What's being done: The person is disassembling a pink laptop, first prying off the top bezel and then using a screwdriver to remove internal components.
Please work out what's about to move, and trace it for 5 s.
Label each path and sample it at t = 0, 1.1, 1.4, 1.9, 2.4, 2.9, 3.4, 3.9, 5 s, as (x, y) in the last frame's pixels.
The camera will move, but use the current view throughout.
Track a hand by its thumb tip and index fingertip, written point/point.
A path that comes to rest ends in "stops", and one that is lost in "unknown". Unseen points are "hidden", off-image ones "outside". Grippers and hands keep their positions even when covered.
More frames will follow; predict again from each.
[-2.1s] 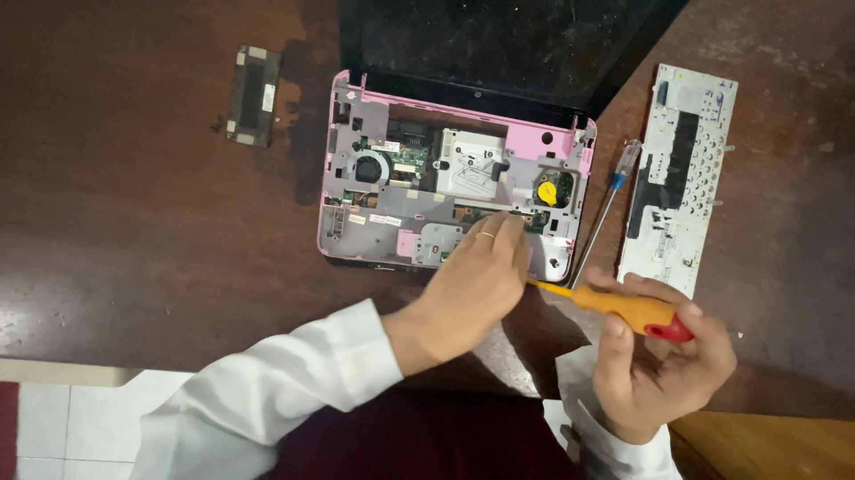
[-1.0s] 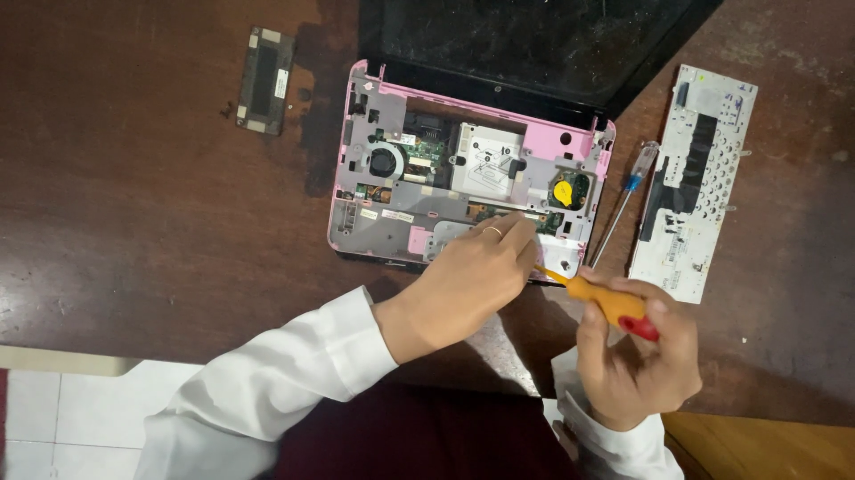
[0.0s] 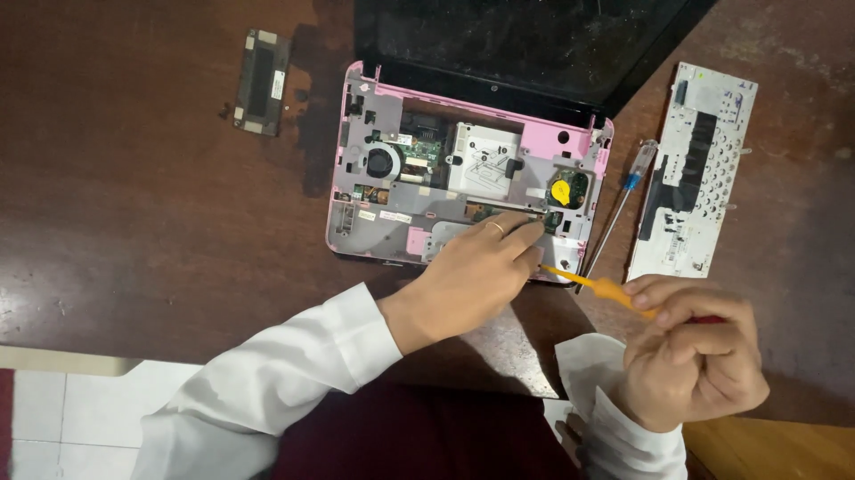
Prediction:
yellow screwdriver with red cap: (623, 295) (610, 270) (614, 281) (634, 287) (601, 301) (614, 292) (611, 293) (557, 261) (536, 265)
left hand: (522, 267)/(528, 257) (392, 248)/(374, 252) (382, 239)/(365, 247) (388, 257)/(393, 231) (369, 203)/(373, 175) (351, 165)/(361, 168) (354, 152)/(356, 153) (356, 153)/(358, 147) (347, 149)/(353, 150)
right hand: (686, 306)/(666, 348) (607, 262)/(665, 254) (623, 270)/(677, 286) (631, 274)/(713, 292) (586, 282)/(636, 315) (596, 280)/(658, 298) (590, 268)/(683, 310) (525, 248)/(611, 256) (512, 251)/(582, 272)

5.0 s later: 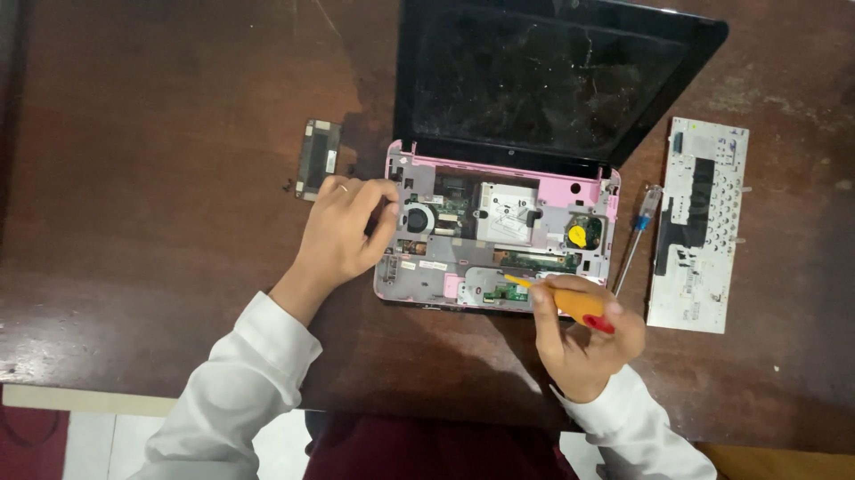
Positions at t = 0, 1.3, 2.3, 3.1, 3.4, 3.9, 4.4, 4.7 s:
yellow screwdriver with red cap: (564, 299) (536, 285) (544, 281) (546, 288) (549, 289) (539, 291) (540, 285) (547, 282)
left hand: (390, 205)/(394, 205) (406, 214)/(389, 207) (473, 238)/(470, 229) (475, 233)/(475, 229) (475, 235)/(476, 228) (483, 247)/(478, 236) stops
right hand: (540, 287)/(606, 304) (523, 300)/(529, 316) (540, 296)/(577, 264) (539, 306)/(567, 298) (563, 304)/(567, 282) (543, 318)/(553, 298) (562, 334)/(560, 286) (565, 301)/(577, 277)

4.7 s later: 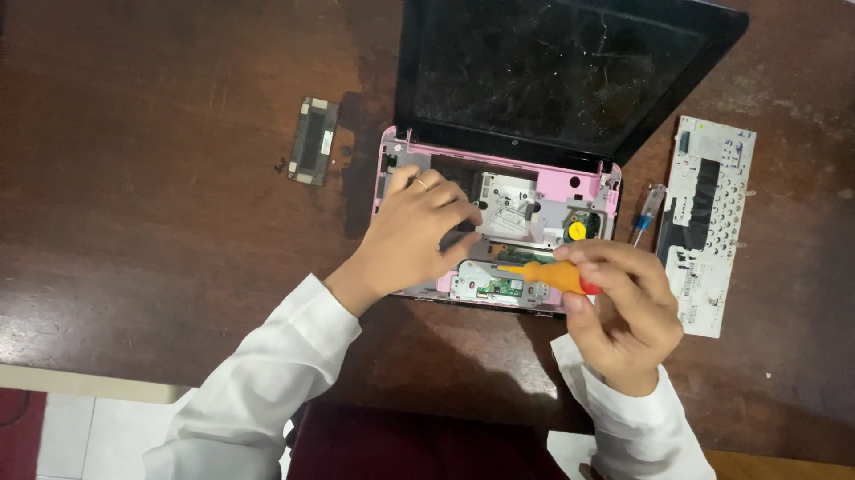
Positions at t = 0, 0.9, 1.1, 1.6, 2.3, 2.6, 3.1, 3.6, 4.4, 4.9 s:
left hand: (479, 236)/(475, 223) (486, 243)/(477, 225) (479, 236)/(475, 229) (478, 236)/(477, 233) (476, 235)/(480, 230) (477, 231)/(494, 205) (477, 243)/(473, 240) (444, 230)/(470, 239) (467, 256)/(468, 260) (474, 267)/(475, 267)
right hand: (566, 294)/(579, 270) (558, 299)/(548, 260) (565, 281)/(559, 255) (570, 291)/(560, 272) (566, 299)/(562, 291) (588, 332)/(563, 287) (551, 307)/(553, 284) (562, 313)/(579, 275) (552, 310)/(555, 290) (604, 289)/(589, 316)

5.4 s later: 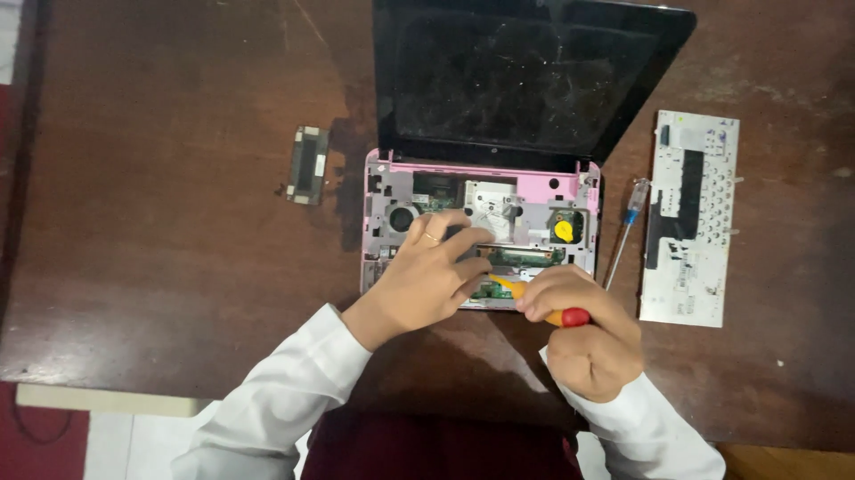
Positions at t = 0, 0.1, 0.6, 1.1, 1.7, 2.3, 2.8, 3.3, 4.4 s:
yellow screwdriver with red cap: (532, 297) (538, 295) (582, 289) (545, 293) (558, 296) (497, 317) stops
left hand: (484, 276)/(479, 269) (484, 276)/(481, 272) (472, 256)/(478, 257) (422, 259)/(412, 268) (420, 274)/(397, 288) (411, 269)/(412, 290) stops
right hand: (559, 329)/(557, 350) (569, 303)/(571, 343) (632, 314)/(612, 336) (559, 301)/(530, 309) (559, 305)/(598, 300) (495, 329)/(501, 336) (506, 316)/(514, 319) (499, 318)/(506, 322) (497, 311)/(511, 317)

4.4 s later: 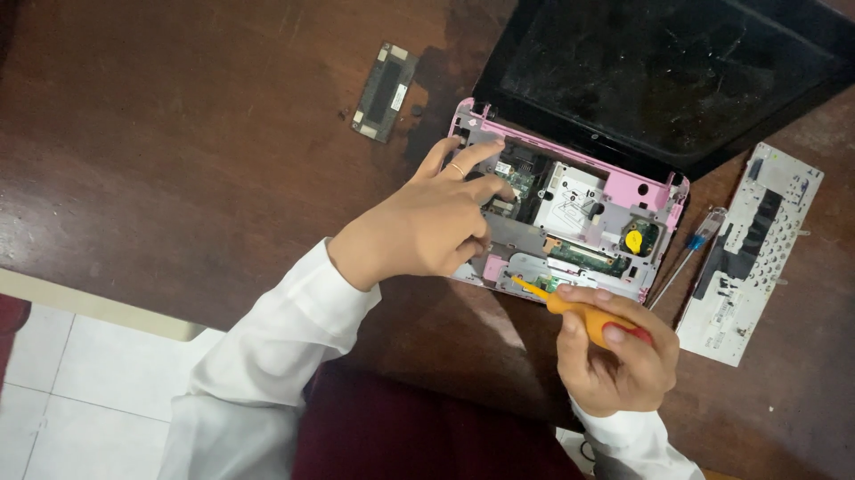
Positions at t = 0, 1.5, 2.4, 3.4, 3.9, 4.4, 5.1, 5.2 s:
yellow screwdriver with red cap: (583, 316) (582, 303) (551, 324) (573, 296) (585, 297) (590, 298) (587, 287) (596, 288)
left hand: (478, 243)/(462, 260) (480, 247)/(463, 257) (478, 246)/(461, 262) (484, 245)/(472, 261) (486, 249)/(472, 255) (499, 282)/(493, 256) stops
right hand: (575, 313)/(605, 328) (586, 284)/(617, 304) (531, 289)/(558, 304) (608, 322)/(601, 325) (610, 359)/(603, 303) (630, 330)/(607, 308) (599, 312)/(615, 286) (631, 313)/(628, 288)

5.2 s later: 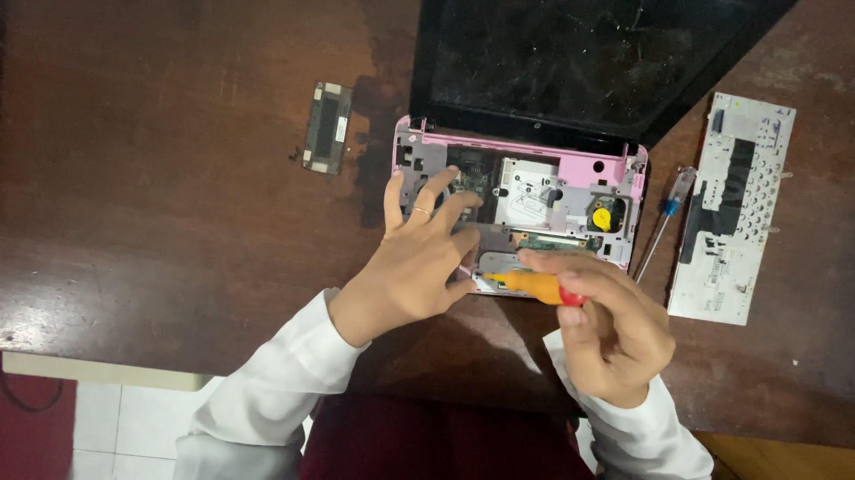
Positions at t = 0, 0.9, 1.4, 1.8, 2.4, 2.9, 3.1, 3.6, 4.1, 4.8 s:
yellow screwdriver with red cap: (532, 284) (534, 295) (538, 299) (540, 291) (538, 289) (536, 294) (528, 298) (543, 285) (559, 285) (700, 264)
left hand: (472, 287)/(458, 260) (472, 285)/(474, 261) (474, 285)/(469, 277) (456, 267)/(483, 273) (471, 279)/(467, 281) (464, 275)/(466, 282) (467, 277)/(464, 281) (464, 275)/(469, 285) (477, 279)/(469, 262) (427, 265)/(421, 277)
right hand: (570, 303)/(561, 279) (575, 320)/(555, 319) (574, 334)/(559, 313) (589, 312)/(568, 302) (587, 298)/(568, 317) (587, 310)/(586, 302) (539, 340)/(553, 303) (598, 295)/(575, 282) (617, 306)/(604, 286) (738, 221)/(744, 200)

